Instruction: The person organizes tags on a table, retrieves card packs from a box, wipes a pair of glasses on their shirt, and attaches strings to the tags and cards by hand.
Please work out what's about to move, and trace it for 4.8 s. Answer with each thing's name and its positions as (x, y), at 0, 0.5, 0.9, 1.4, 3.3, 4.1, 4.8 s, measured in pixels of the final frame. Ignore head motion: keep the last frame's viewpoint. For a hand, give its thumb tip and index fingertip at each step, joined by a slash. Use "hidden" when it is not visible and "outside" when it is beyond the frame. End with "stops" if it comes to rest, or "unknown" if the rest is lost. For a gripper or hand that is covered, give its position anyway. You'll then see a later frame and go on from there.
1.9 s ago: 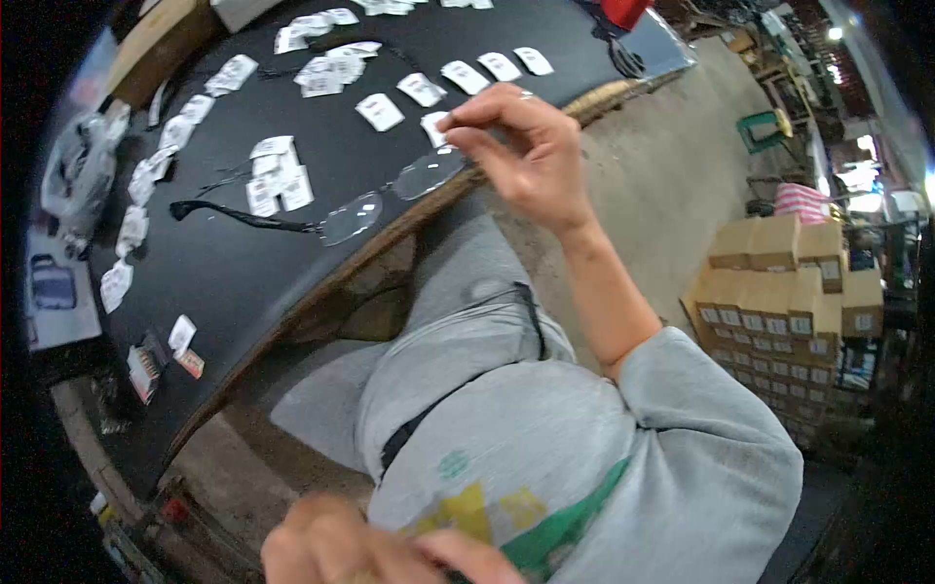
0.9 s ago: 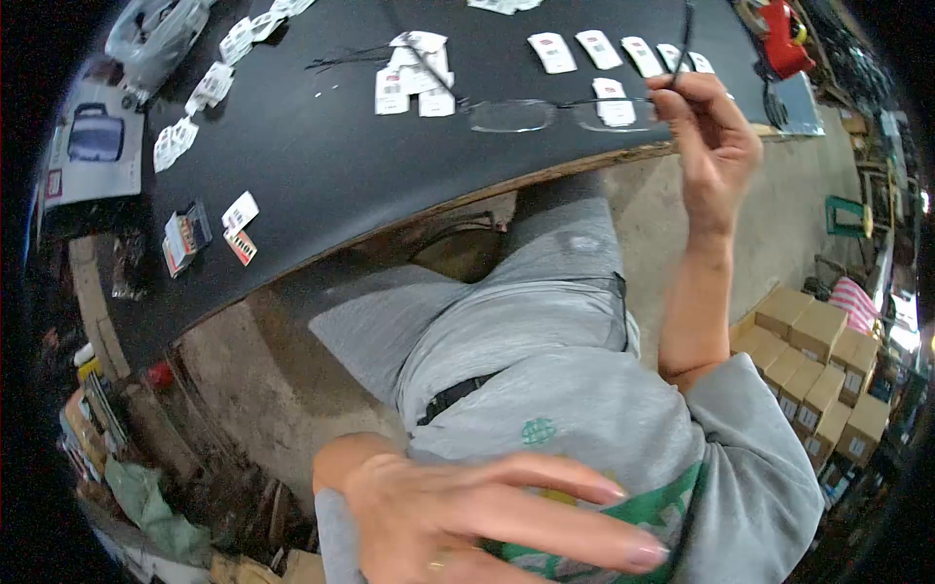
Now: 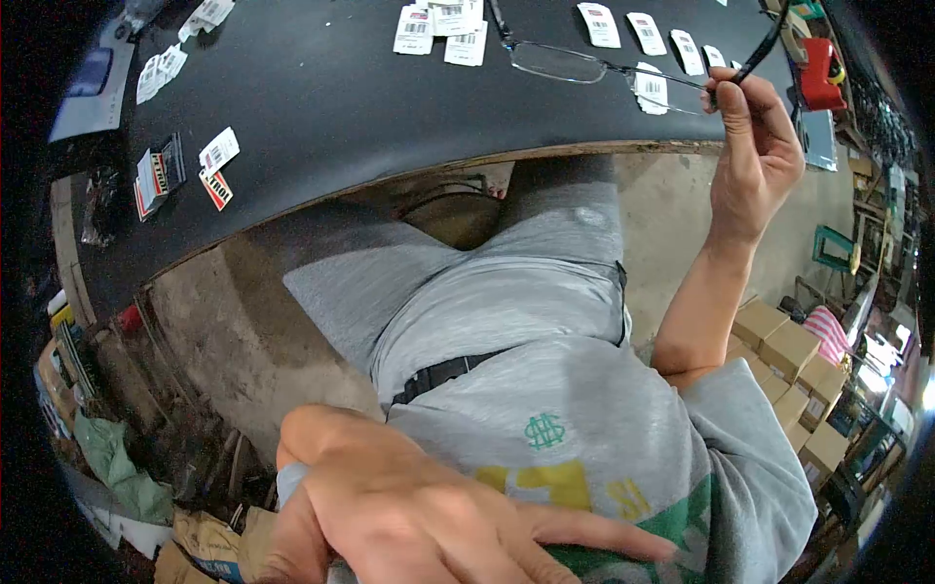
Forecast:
black-framed eyeglasses: (614, 70) (615, 70) (624, 72) (632, 83) hidden hidden hidden
right hand: (721, 86)/(723, 74) (715, 83)/(718, 72) (720, 88)/(726, 75) (721, 104)/(730, 94) unknown

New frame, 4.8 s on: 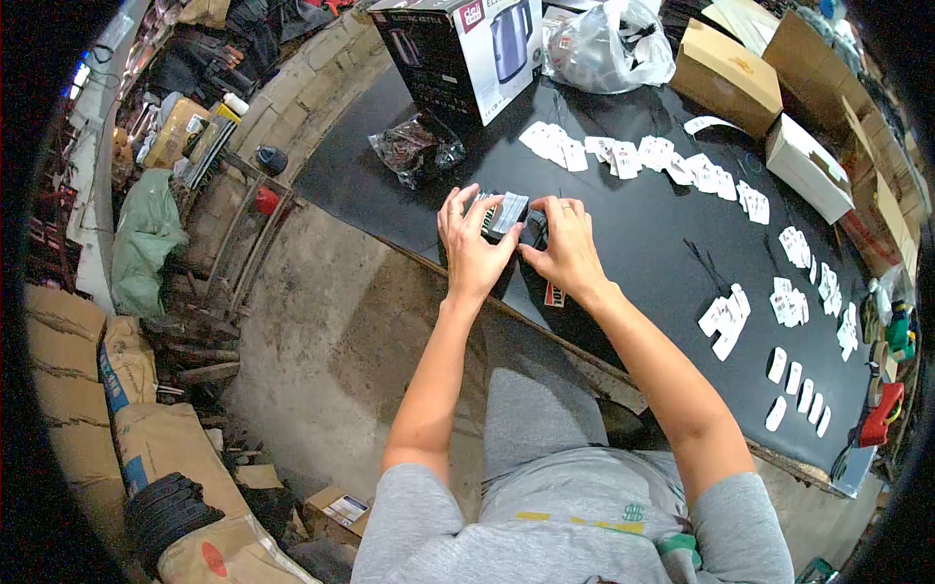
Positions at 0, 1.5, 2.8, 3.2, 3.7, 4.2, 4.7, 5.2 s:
stack of red and black Petrol cards: (503, 216) (673, 356) (683, 406) (685, 404) (690, 403) (695, 401) (678, 386) (639, 364)
left hand: (514, 227)/(496, 197) (666, 340)/(692, 340) (689, 392)/(701, 398) (689, 393)/(703, 400) (693, 389)/(707, 394) (696, 388)/(713, 396) (690, 377)/(704, 384) (658, 359)/(664, 359)
right hand: (526, 247)/(537, 205) (669, 389)/(697, 348) (689, 434)/(703, 403) (696, 433)/(706, 409) (705, 430)/(710, 409) (706, 433)/(714, 404) (714, 393)/(718, 367) (697, 259)/(704, 259)

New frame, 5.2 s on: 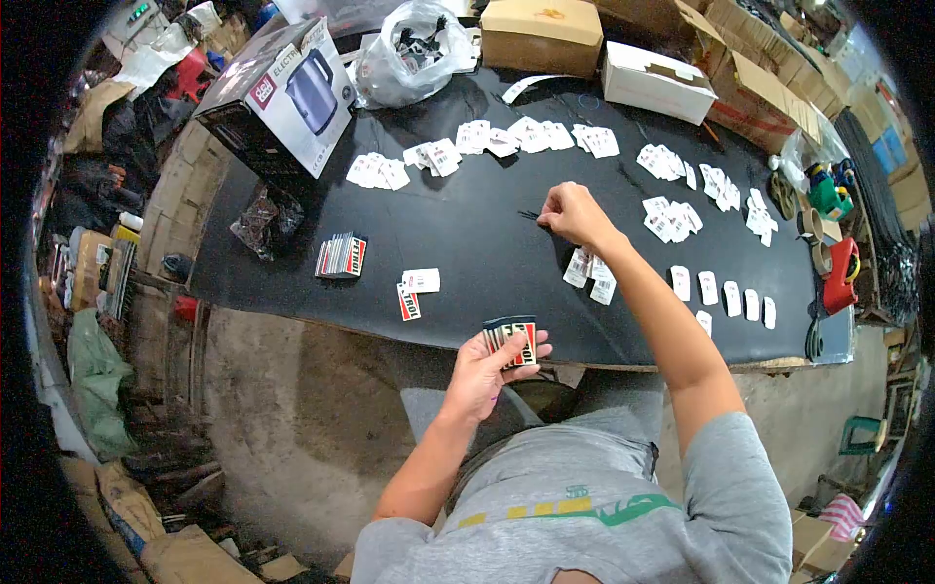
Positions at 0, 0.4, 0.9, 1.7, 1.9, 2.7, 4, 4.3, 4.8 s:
stack of red and black Petrol cards: (510, 342) (498, 306) (508, 278) (469, 288) (453, 295) (461, 300) (418, 330) (401, 327) (386, 344)
white barcode tag with string: hidden (611, 228) (610, 173) hidden hidden hidden (459, 311) (424, 272) (431, 271)
single red and black Petrol card: hidden hidden (529, 274) (506, 276) (494, 279) (505, 284) (436, 309) (434, 309) (429, 305)
left hand: (518, 332)/(530, 329) (512, 301)/(520, 295) (525, 274)/(529, 267) (501, 282)/(496, 277) (487, 285)/(479, 279) (497, 284)/(494, 278) (444, 317)/(439, 310) (432, 319)/(424, 311) (409, 326)/(406, 318)
right hand: (541, 219)/(550, 215) (577, 189)/(579, 191) (642, 155)/(632, 150) (529, 258)/(527, 262) (517, 275)/(519, 279) (526, 279)/(528, 285) (430, 213)/(437, 225) (412, 216)/(416, 223) (545, 204)/(546, 199)

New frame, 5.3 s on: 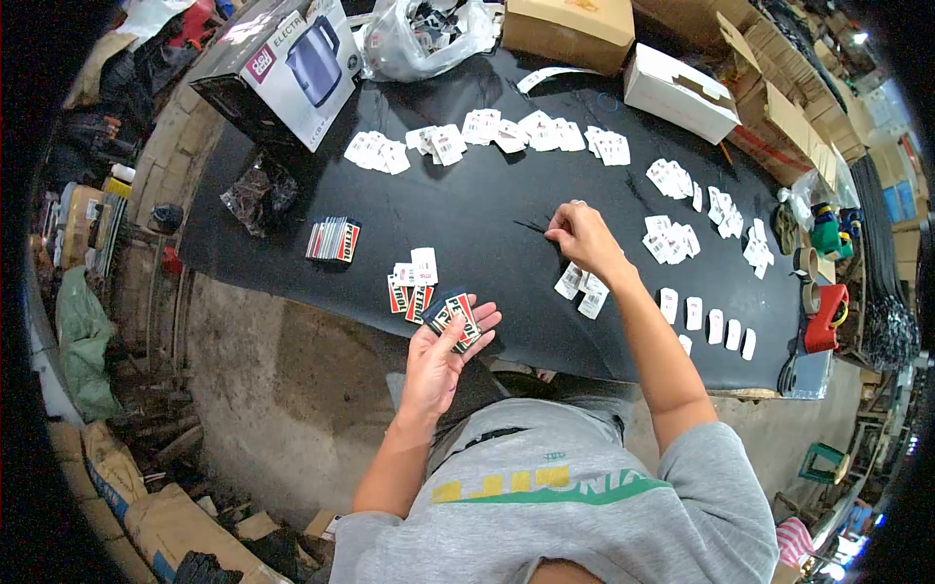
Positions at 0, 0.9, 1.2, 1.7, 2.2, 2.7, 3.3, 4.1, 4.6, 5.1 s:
stack of red and black Petrol cards: (456, 323) (466, 302) (457, 304) (444, 305) (451, 303) (455, 302) (454, 303) (465, 302) (461, 312) (450, 315)
left hand: (458, 314)/(472, 297) (491, 296)/(496, 290) (486, 299)/(488, 294) (472, 299)/(473, 291) (479, 299)/(480, 293) (482, 298)/(484, 291) (481, 299)/(482, 289) (495, 303)/(490, 294) (493, 304)/(489, 290) (484, 309)/(481, 293)
right hand: (551, 234)/(559, 229) (626, 220)/(627, 203) (614, 241)/(614, 224) (573, 271)/(571, 261) (626, 260)/(626, 245) (656, 266)/(659, 261) (591, 295)/(585, 280) (665, 236)/(662, 225) (524, 304)/(532, 301) (508, 305)/(517, 303)

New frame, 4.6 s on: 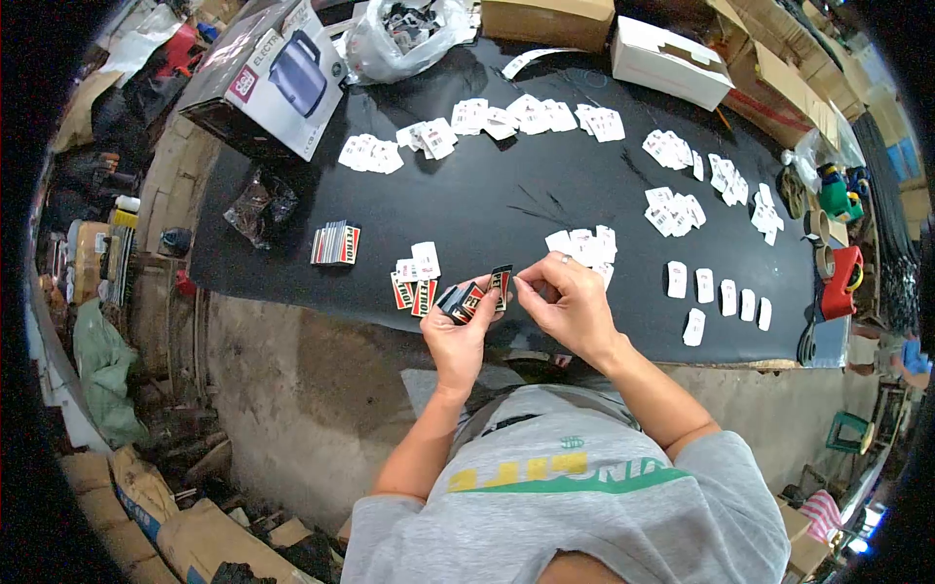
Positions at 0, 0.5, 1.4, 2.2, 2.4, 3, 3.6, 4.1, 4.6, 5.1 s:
stack of red and black Petrol cards: (462, 302) (451, 306) (411, 313) (425, 313) (478, 302) (463, 298) (466, 311) (440, 313) (379, 332) (460, 288)
white barcode tag with string: hidden hidden (451, 284) (436, 245) (436, 245) (436, 245) (436, 245) (436, 245) hidden hidden
white barcode tag with string: hidden hidden hidden (606, 243) (604, 245) (581, 246) (520, 287) (473, 319) (433, 243) (433, 243)
single red and black Petrol card: (500, 285) (493, 289) (431, 296) (440, 279) (440, 279) (440, 279) (440, 279) (440, 279) hidden hidden
single red and black Petrol card: hidden hidden hidden hidden hidden (492, 289) (497, 291) (460, 296) (433, 278) (433, 278)
left hand: (493, 292)/(488, 277) (485, 297)/(481, 282) (433, 306)/(425, 292) (441, 302)/(439, 287) (487, 299)/(491, 277) (489, 294)/(491, 284) (489, 300)/(485, 290) (458, 304)/(454, 292) (403, 314)/(395, 305) (465, 283)/(475, 263)
right hand: (522, 288)/(530, 285) (507, 291)/(516, 288) (426, 222)/(434, 235) (610, 214)/(627, 226) (608, 214)/(618, 224) (592, 221)/(591, 220) (505, 280)/(504, 270) (458, 227)/(463, 233) (448, 176)/(452, 174) (553, 191)/(564, 192)

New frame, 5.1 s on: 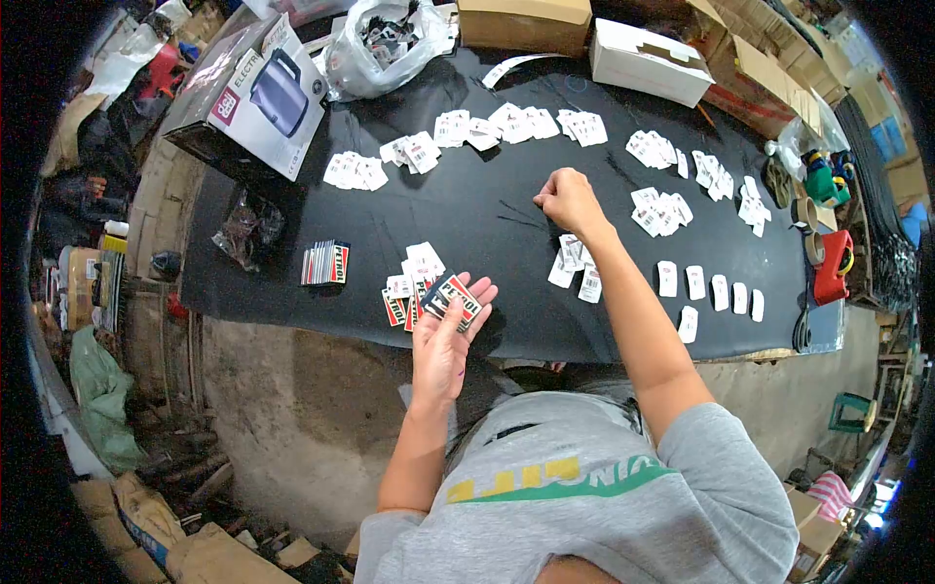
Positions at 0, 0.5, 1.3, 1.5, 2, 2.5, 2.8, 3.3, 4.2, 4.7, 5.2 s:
stack of red and black Petrol cards: (451, 302) (465, 294) (450, 309) (451, 314) (436, 312) (370, 340) (430, 306) (454, 292) (428, 315) (413, 325) (366, 349)
white barcode tag with string: (571, 251) (603, 242) (518, 254) (500, 257) (496, 294) (439, 274) stops
white barcode tag with string: hidden hidden hidden hidden hidden hidden hidden (552, 235) (488, 297) (459, 325) (417, 270)
single red and black Petrol card: hidden (488, 287) (478, 290) (475, 289) (460, 293) (418, 305) hidden hidden hidden hidden hidden
single red and black Petrol card: hidden hidden hidden hidden hidden hidden hidden (478, 281) (457, 295) (436, 309) (417, 299)
left hand: (456, 298)/(465, 277) (482, 291)/(490, 281) (476, 300)/(469, 292) (466, 301)/(463, 287) (455, 302)/(452, 292) (397, 326)/(389, 315) (443, 303)/(451, 289) (481, 288)/(482, 278) (454, 293)/(446, 295) (437, 314)/(428, 309) (395, 333)/(386, 326)
right hand: (539, 199)/(550, 199) (597, 192)/(590, 187) (493, 280)/(495, 277) (487, 269)/(486, 273) (442, 207)/(449, 214) (436, 202)/(443, 190) (498, 207)/(508, 199) (561, 188)/(557, 185) (473, 282)/(475, 281) (429, 238)/(438, 245) (446, 220)/(446, 205)

